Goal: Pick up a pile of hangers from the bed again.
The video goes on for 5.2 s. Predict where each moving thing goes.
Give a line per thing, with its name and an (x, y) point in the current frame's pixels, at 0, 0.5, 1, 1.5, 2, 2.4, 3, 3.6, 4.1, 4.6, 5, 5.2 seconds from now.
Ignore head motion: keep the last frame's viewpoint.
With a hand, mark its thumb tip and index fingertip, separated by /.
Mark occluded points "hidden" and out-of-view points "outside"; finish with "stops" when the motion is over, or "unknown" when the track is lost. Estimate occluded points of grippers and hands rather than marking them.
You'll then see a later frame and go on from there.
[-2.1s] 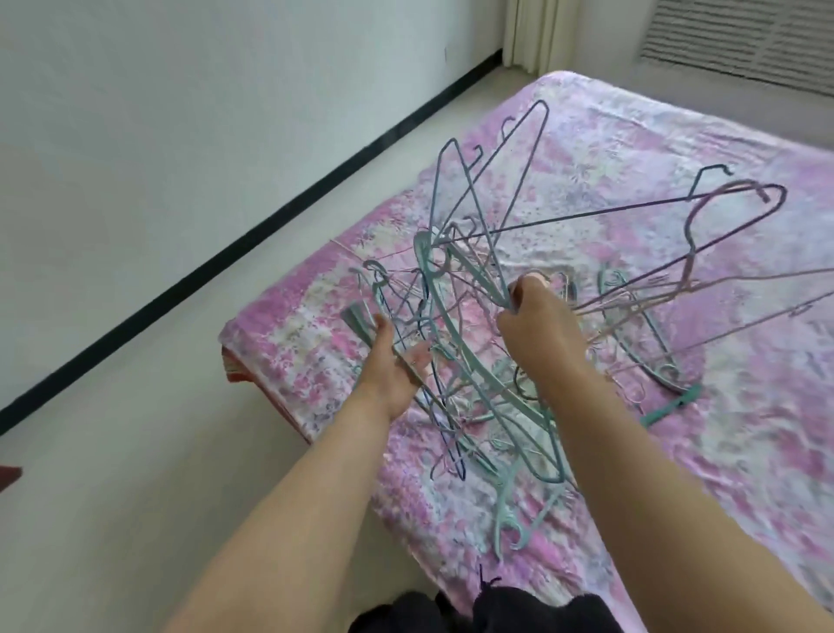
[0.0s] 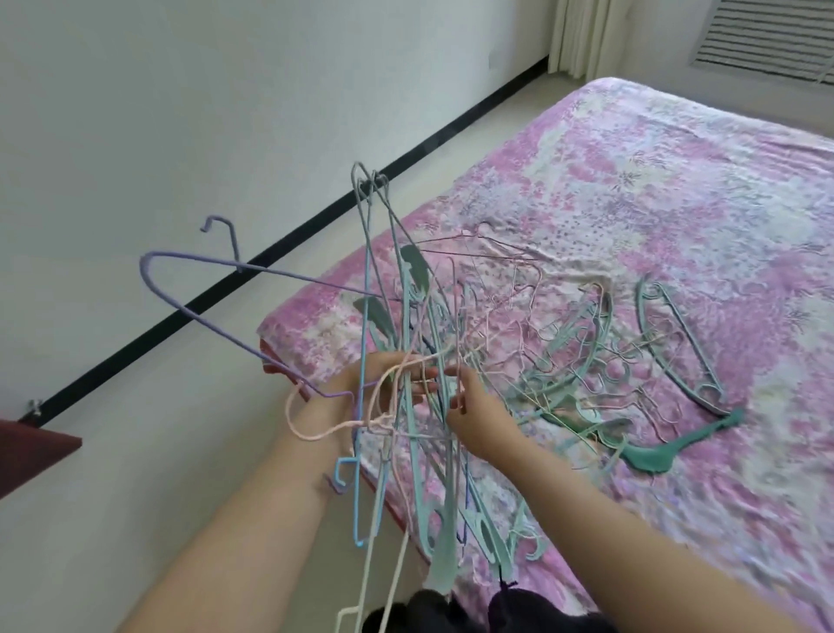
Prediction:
bunch of assorted hangers: (404, 378) (388, 407) (351, 405) (299, 414) (282, 447) (268, 478) (278, 465) (333, 425) (362, 405) (373, 398) stops
pink wire hanger: (424, 378) (388, 427) (366, 481) (335, 491) (346, 562) outside outside (348, 630) (367, 609) (383, 592) stops
mint green wide-shoulder plastic hanger: hidden hidden hidden (449, 282) (452, 330) (468, 321) (427, 347) (486, 319) (503, 390) (512, 369) (509, 335) (509, 400)
dark blue wire hanger: hidden hidden (420, 437) (409, 408) (386, 449) (381, 458) (386, 453) (436, 427) (468, 419) (477, 409) stops
right hand: (456, 413)/(450, 374) (426, 413)/(419, 349) (465, 392)/(469, 396) (474, 315)/(445, 339) (456, 326)/(444, 341) (434, 315)/(426, 338) (441, 315)/(436, 326) (471, 325)/(480, 328) (503, 322)/(492, 343) (513, 311)/(500, 326) (482, 343)/(498, 362) (503, 324)/(507, 374)

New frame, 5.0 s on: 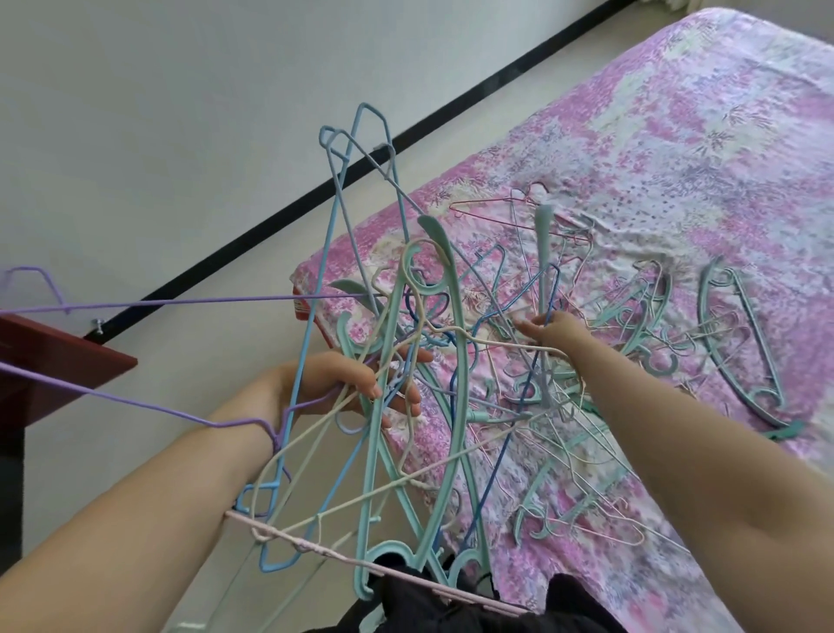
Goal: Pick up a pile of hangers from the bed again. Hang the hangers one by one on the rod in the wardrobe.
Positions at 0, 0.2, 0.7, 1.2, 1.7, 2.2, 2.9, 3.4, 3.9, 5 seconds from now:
bunch of assorted hangers: (388, 372) (383, 371) (382, 401) (373, 396) (355, 413) (271, 468) outside outside outside hidden
pink wire hanger: (371, 565) (369, 568) (467, 566) (487, 562) (416, 573) (377, 599) outside outside outside hidden
mint green wide-shoulder plastic hanger: (545, 313) (534, 383) (586, 324) (392, 343) (372, 377) (252, 429) outside outside outside hidden
left hand: (378, 397)/(433, 365) (375, 396)/(422, 363) (380, 403)/(413, 372) (390, 376)/(416, 372) (377, 368)/(385, 391) (277, 421)/(282, 439) outside outside outside unknown
right hand: (513, 319)/(529, 340) (540, 301)/(536, 354) (551, 275)/(571, 293) (391, 438)/(407, 431) (358, 508)/(373, 465) (344, 563)/(326, 557) outside outside outside outside

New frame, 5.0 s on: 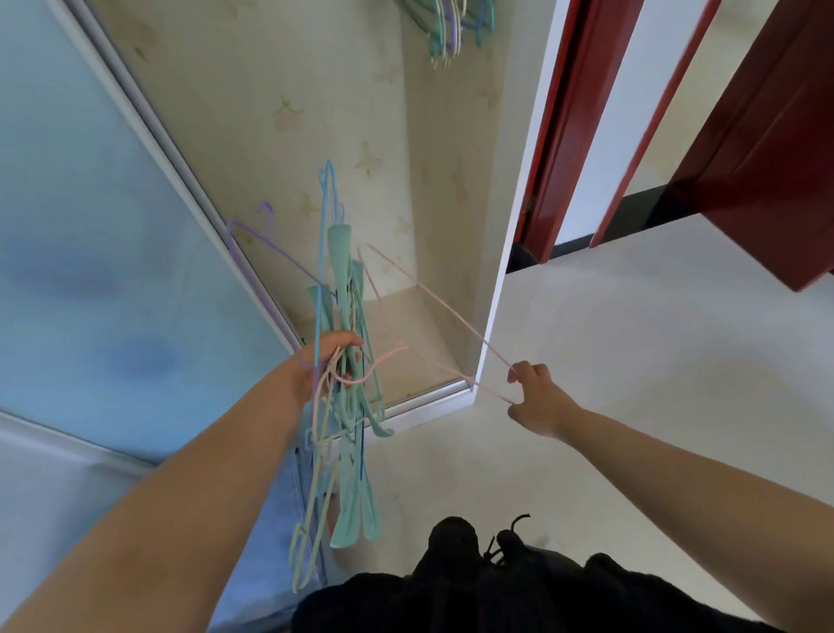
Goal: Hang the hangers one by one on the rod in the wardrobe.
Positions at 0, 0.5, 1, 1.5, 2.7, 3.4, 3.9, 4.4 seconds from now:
bunch of assorted hangers: (343, 372) (338, 357) (342, 293) (336, 267) (287, 151) (297, 144) (291, 145) (307, 132)
pink wire hanger: (430, 333) (400, 303) (394, 244) (412, 186) outside outside stops
mint green wide-shoulder plastic hanger: (354, 333) (354, 311) (361, 264) (353, 243) (301, 125) (320, 127) (322, 129) (356, 127)
cream wire hanger: hidden hidden hidden hidden (305, 194) (315, 190) (314, 185) (326, 161)
mint green wide-shoulder plastic hanger: hidden hidden hidden hidden (302, 219) (327, 214) (329, 205) (350, 191)
dark blue wire hanger: hidden hidden (398, 312) (379, 296) (324, 186) (345, 169) (344, 170) (363, 156)
left hand: (359, 345)/(359, 355) (356, 326)/(356, 335) (348, 249)/(367, 274) (342, 229)/(354, 249) (300, 124)/(299, 133) (304, 98)/(307, 120) (292, 96)/(298, 113) (317, 78)/(322, 104)
right hand: (517, 409)/(509, 383) (503, 368)/(490, 336) (476, 297)/(472, 282) (477, 261)/(469, 263) outside/(394, 24) (329, 143)/(336, 140) (380, 207)/(382, 201) (418, 179)/(425, 196)

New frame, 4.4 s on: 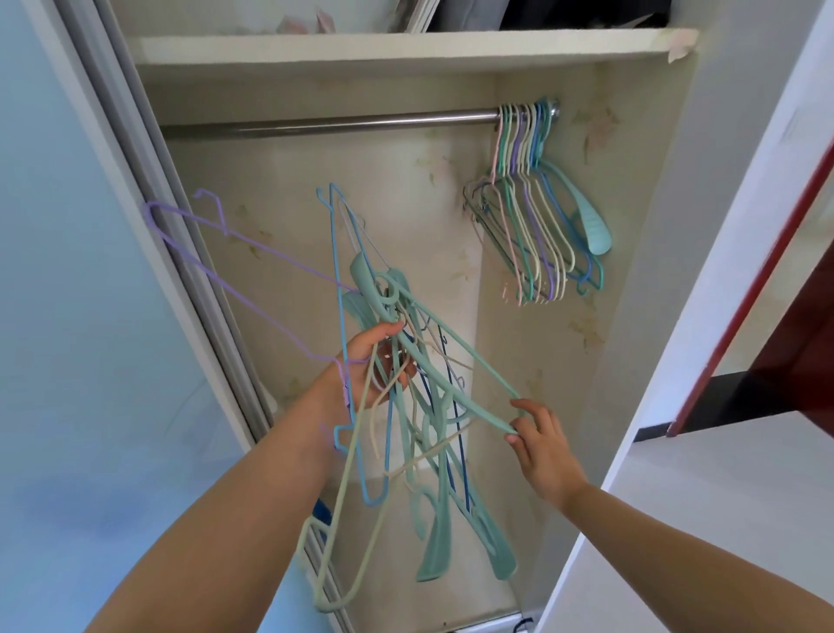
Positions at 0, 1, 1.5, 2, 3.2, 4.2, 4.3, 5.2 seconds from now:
bunch of assorted hangers: (395, 378) (377, 365) (373, 355) (379, 349) (379, 384) (373, 349) (370, 350) (364, 374)
mint green wide-shoulder plastic hanger: (443, 359) (465, 235) (457, 205) (499, 207) stops
cream wire hanger: (410, 411) (391, 402) (385, 398) (399, 399) (460, 327) (497, 231) (493, 244) (493, 244)
mint green wide-shoulder plastic hanger: (433, 450) (397, 426) (390, 416) (405, 411) (413, 436) (419, 421) (414, 423) (457, 352)
dark blue wire hanger: (453, 411) (412, 414) (408, 402) (426, 378) (424, 424) (430, 382) (425, 383) (401, 422)
left hand: (416, 331)/(415, 349) (391, 322)/(389, 343) (391, 311)/(389, 328) (393, 304)/(399, 324) (384, 345)/(387, 351) (380, 310)/(387, 315) (380, 312)/(388, 316) (373, 344)/(370, 351)
right hand: (508, 426)/(512, 437) (491, 228)/(487, 236) (503, 179)/(491, 186) (515, 221)/(531, 199) (501, 329)/(487, 316) (538, 230)/(542, 213) (546, 245)/(561, 219) (505, 379)/(500, 378)

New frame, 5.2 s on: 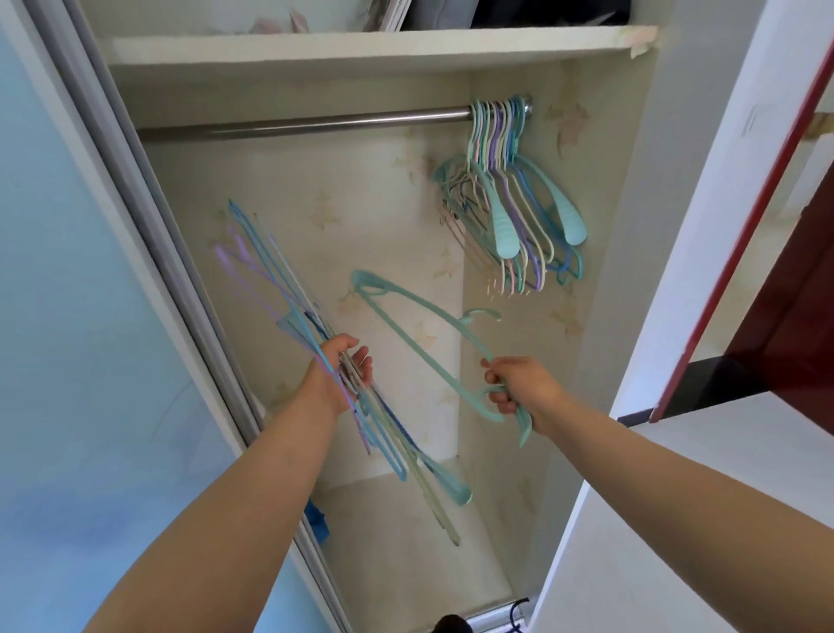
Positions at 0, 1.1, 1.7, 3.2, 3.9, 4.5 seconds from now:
bunch of assorted hangers: (352, 372) (370, 371) (363, 389) (366, 339) (350, 347) (359, 362)
mint green wide-shoulder plastic hanger: (443, 346) (486, 407) (456, 319) (453, 189) (467, 206) (467, 206)
dark blue wire hanger: (391, 418) hidden (454, 458) (412, 363) (413, 343) (420, 335)
left hand: (360, 342)/(357, 348) (402, 361)/(397, 363) (371, 350)/(374, 358) (389, 314)/(390, 321) (371, 318)/(382, 315) (355, 319)/(391, 333)
right hand: (491, 370)/(485, 369) (485, 396)/(498, 414) (525, 433)/(489, 383) (470, 182)/(465, 178) (407, 315)/(415, 306) (426, 397)/(423, 403)

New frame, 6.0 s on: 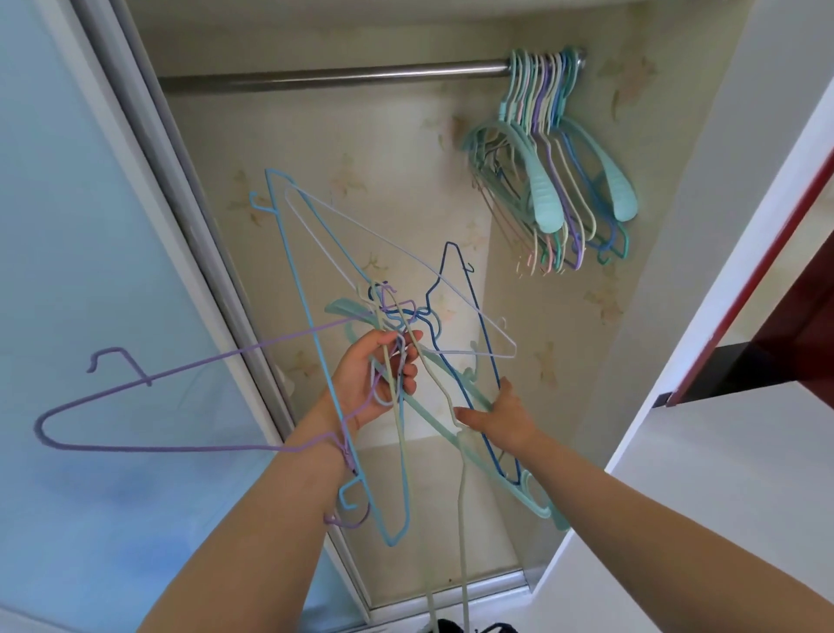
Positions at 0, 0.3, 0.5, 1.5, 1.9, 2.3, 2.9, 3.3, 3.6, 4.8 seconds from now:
bunch of assorted hangers: (380, 359) (382, 365) (389, 362) (406, 362) (413, 369) (405, 369) (400, 367) (356, 389) (346, 395) (369, 375)
dark blue wire hanger: (469, 352) (472, 340) (475, 330) (495, 293) (506, 299) (500, 293) (490, 289) (466, 301) (465, 345) (458, 283)
left hand: (401, 337)/(425, 339) (406, 348)/(426, 347) (415, 341)/(435, 344) (430, 345)/(450, 356) (428, 342)/(460, 360) (428, 345)/(452, 361) (427, 354)/(454, 358) (386, 361)/(420, 359) (378, 376)/(408, 378) (381, 330)/(392, 343)
right hand: (448, 408)/(499, 379) (465, 399)/(503, 376) (476, 389)/(513, 365) (524, 377)/(550, 350) (552, 381)/(568, 347) (563, 375)/(576, 335) (581, 372)/(567, 331) (574, 356)/(548, 311) (570, 392)/(537, 346) (479, 331)/(480, 341)

